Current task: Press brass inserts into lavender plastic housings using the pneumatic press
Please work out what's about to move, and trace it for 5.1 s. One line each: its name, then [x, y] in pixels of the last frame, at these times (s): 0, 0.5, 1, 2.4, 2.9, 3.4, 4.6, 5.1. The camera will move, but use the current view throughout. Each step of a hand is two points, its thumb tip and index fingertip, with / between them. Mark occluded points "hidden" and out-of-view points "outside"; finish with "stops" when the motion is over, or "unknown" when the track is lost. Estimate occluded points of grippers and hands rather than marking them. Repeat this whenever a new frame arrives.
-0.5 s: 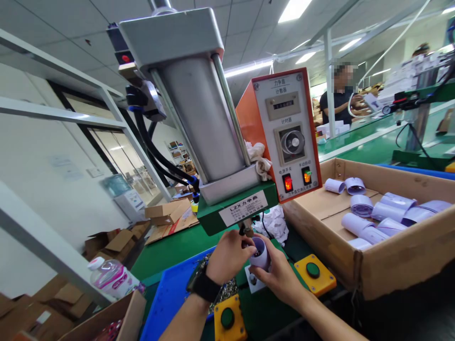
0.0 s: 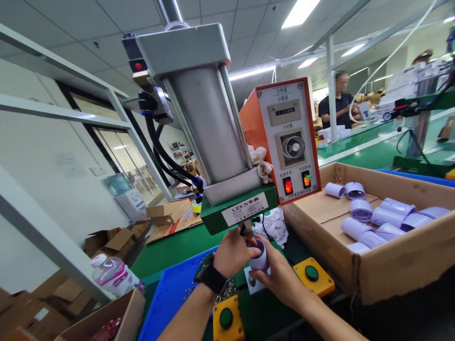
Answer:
lavender plastic housing: [361, 209] [361, 209] [361, 209] [361, 209] [361, 209] [341, 189] [257, 255] [257, 259]
left hand: [258, 250]/[258, 248] outside/[234, 317] [236, 284]/[232, 287] [230, 279]/[235, 283] [229, 275]/[235, 277] [229, 277]/[234, 282] unknown
right hand: [258, 272]/[254, 238] [314, 289]/[309, 275] [316, 291]/[308, 278] unknown

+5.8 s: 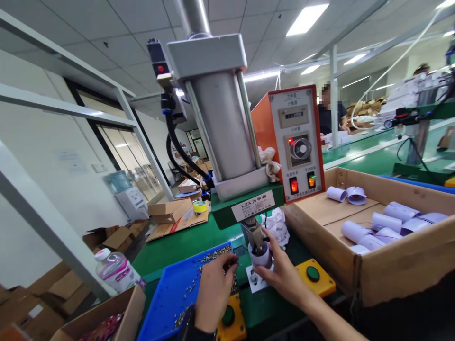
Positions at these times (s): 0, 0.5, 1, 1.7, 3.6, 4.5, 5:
lavender plastic housing: [260, 255] [262, 253] [262, 252] [260, 247] [260, 252] [278, 297] outside
left hand: [236, 264]/[241, 261] [258, 247]/[260, 249] [259, 246]/[260, 249] [257, 241]/[258, 243] [225, 291]/[233, 285] [227, 283]/[233, 286] [232, 282]/[235, 284]
right hand: [260, 265]/[263, 229] [259, 267]/[258, 231] [258, 266]/[258, 230] [257, 263]/[257, 227] [299, 272]/[296, 253] [269, 312]/[282, 265] [279, 331]/outside

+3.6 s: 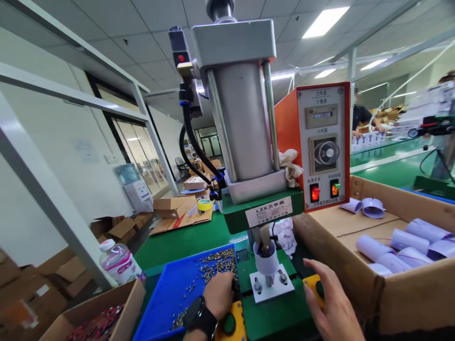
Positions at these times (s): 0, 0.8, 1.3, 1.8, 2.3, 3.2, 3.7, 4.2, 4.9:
lavender plastic housing: [266, 259] [285, 310] outside hidden hidden hidden hidden hidden hidden
lavender plastic housing: [372, 248] [372, 248] [372, 248] [372, 248] [352, 210] [268, 262] stops
left hand: [226, 295]/[234, 290] [229, 288]/[234, 291] [234, 287]/[236, 289] [230, 280]/[238, 282] [231, 283]/[236, 286] [228, 289]/[233, 291] unknown
right hand: [309, 286]/[305, 264] [275, 327]/[292, 277] outside unknown

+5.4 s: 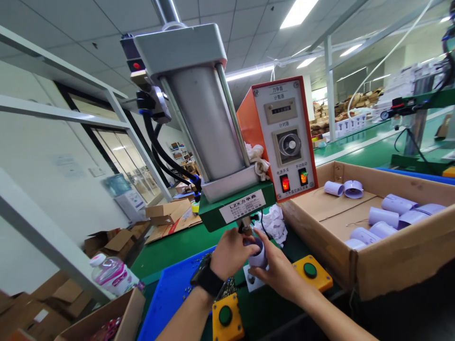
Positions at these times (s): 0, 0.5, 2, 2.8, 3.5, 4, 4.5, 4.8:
lavender plastic housing: [257, 253] [261, 255] [274, 284] hidden hidden hidden hidden hidden
lavender plastic housing: [333, 189] [333, 189] [333, 189] [333, 189] [327, 186] [298, 229] [286, 245] [275, 240]
right hand: [259, 268]/[254, 232] [313, 288]/[306, 274] [261, 300]/[273, 255] outside [316, 178]/[318, 173] [292, 228]/[295, 207] [279, 255]/[279, 233] [268, 250]/[267, 227]

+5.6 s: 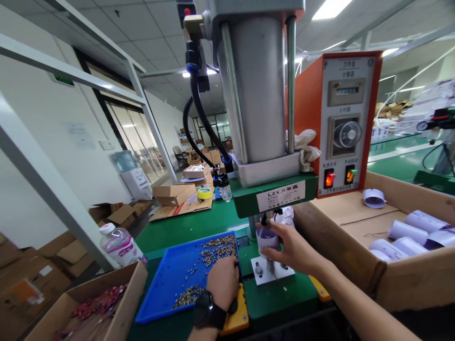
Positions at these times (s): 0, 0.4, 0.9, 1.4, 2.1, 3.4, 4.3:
left hand: [234, 267]/[238, 273] [230, 282]/[235, 282] unknown
right hand: [264, 249]/[257, 230] [266, 257]/[265, 228] [320, 282]/[314, 268] [315, 274]/[309, 259] [266, 256]/[267, 224] [326, 285]/[318, 273] [276, 257]/[284, 224]

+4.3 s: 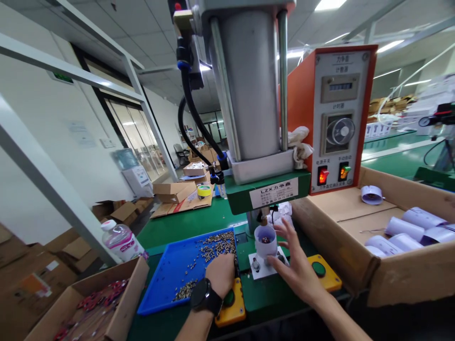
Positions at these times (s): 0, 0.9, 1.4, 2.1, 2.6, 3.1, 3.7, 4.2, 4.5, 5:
lavender plastic housing: [266, 242] [281, 336] hidden hidden hidden hidden hidden hidden hidden hidden
lavender plastic housing: [423, 219] [423, 219] [423, 219] [364, 188] [270, 231] [264, 239] [266, 245] [266, 245] [264, 243] [264, 242]
left hand: [228, 265]/[232, 268] [231, 261]/[236, 264] [230, 254]/[237, 252] [231, 256]/[237, 261] [232, 259]/[236, 265] [230, 261]/[237, 266] unknown
right hand: [272, 252]/[280, 220] [277, 329]/[266, 325] [343, 273]/[324, 267] [351, 197]/[354, 181] [267, 234]/[262, 218] [262, 249]/[254, 228] [308, 272]/[304, 256] [314, 273]/[309, 259] [265, 257]/[270, 225] [261, 253]/[263, 224]

